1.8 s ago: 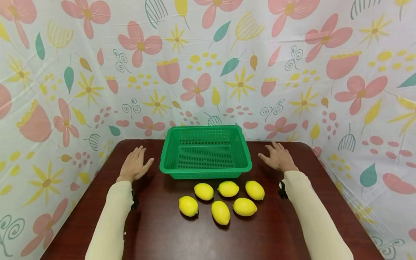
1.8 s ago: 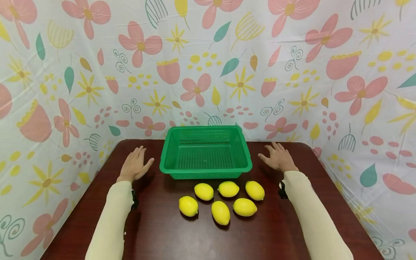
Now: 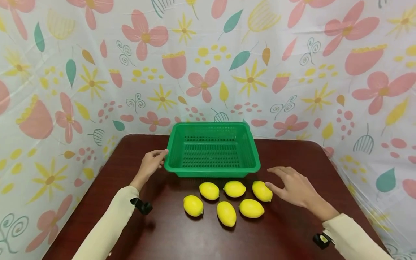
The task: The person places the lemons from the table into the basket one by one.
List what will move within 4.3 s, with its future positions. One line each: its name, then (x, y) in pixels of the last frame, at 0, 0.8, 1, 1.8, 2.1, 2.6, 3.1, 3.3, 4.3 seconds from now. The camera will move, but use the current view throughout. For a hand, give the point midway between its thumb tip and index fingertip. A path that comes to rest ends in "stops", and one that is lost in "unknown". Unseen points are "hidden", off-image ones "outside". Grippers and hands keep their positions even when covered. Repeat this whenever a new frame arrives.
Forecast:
yellow lemon: (262, 191) (262, 190) (262, 189) (276, 167) (262, 149) (236, 132) (225, 135) (226, 139) (226, 143)
right hand: (273, 177) (265, 187) (265, 187) (279, 164) (265, 146) (239, 132) (229, 135) (230, 138) (229, 143)

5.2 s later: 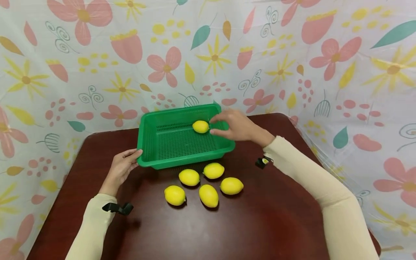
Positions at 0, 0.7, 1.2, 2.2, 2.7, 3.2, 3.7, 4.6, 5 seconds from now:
yellow lemon: (231, 186) (231, 186) (231, 187) (238, 176) (234, 146) (214, 131) (204, 132) (196, 137) (197, 139)

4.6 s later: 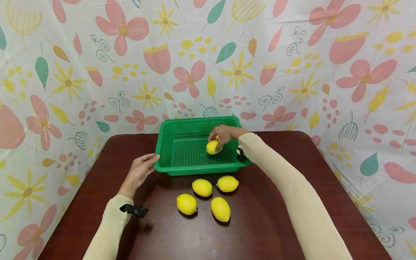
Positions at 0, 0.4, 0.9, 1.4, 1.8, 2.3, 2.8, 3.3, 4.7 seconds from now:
yellow lemon: (220, 209) (220, 209) (220, 209) (220, 209) (220, 209) (220, 209) (220, 208) (220, 208) (227, 155)
right hand: (218, 147) (219, 149) (217, 140) (230, 146) (236, 169) (228, 195) (224, 204) (223, 209) (229, 155)

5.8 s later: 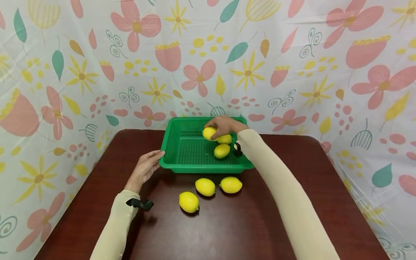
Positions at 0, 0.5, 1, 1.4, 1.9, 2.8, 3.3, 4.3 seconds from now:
right hand: (214, 133) (212, 138) (211, 137) (213, 130) (237, 156) (244, 185) (240, 186) (236, 186)

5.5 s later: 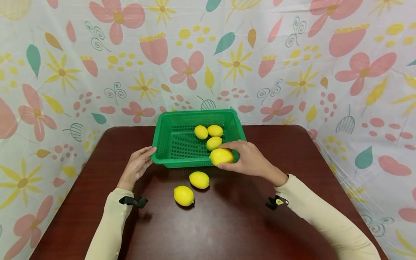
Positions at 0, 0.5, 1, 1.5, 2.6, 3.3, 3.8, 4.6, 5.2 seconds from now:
yellow lemon: (222, 157) (211, 135) (198, 129) (189, 127) (183, 134) stops
right hand: (225, 158) (214, 136) (201, 129) (193, 128) (188, 133) (190, 122) (205, 129) (211, 170) (205, 178)

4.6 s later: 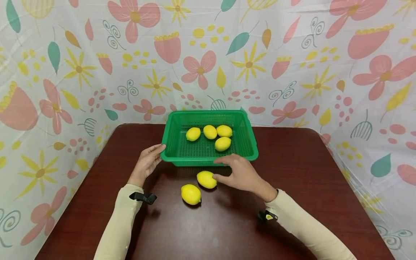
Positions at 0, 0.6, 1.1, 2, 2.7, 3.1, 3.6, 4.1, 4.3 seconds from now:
yellow lemon: (207, 180) (207, 179) (207, 179) (208, 179) (212, 176) (213, 164) (213, 146) (209, 138) (208, 135)
right hand: (220, 171) (213, 178) (210, 179) (212, 179) (217, 177) (218, 164) (217, 147) (213, 137) (213, 135)

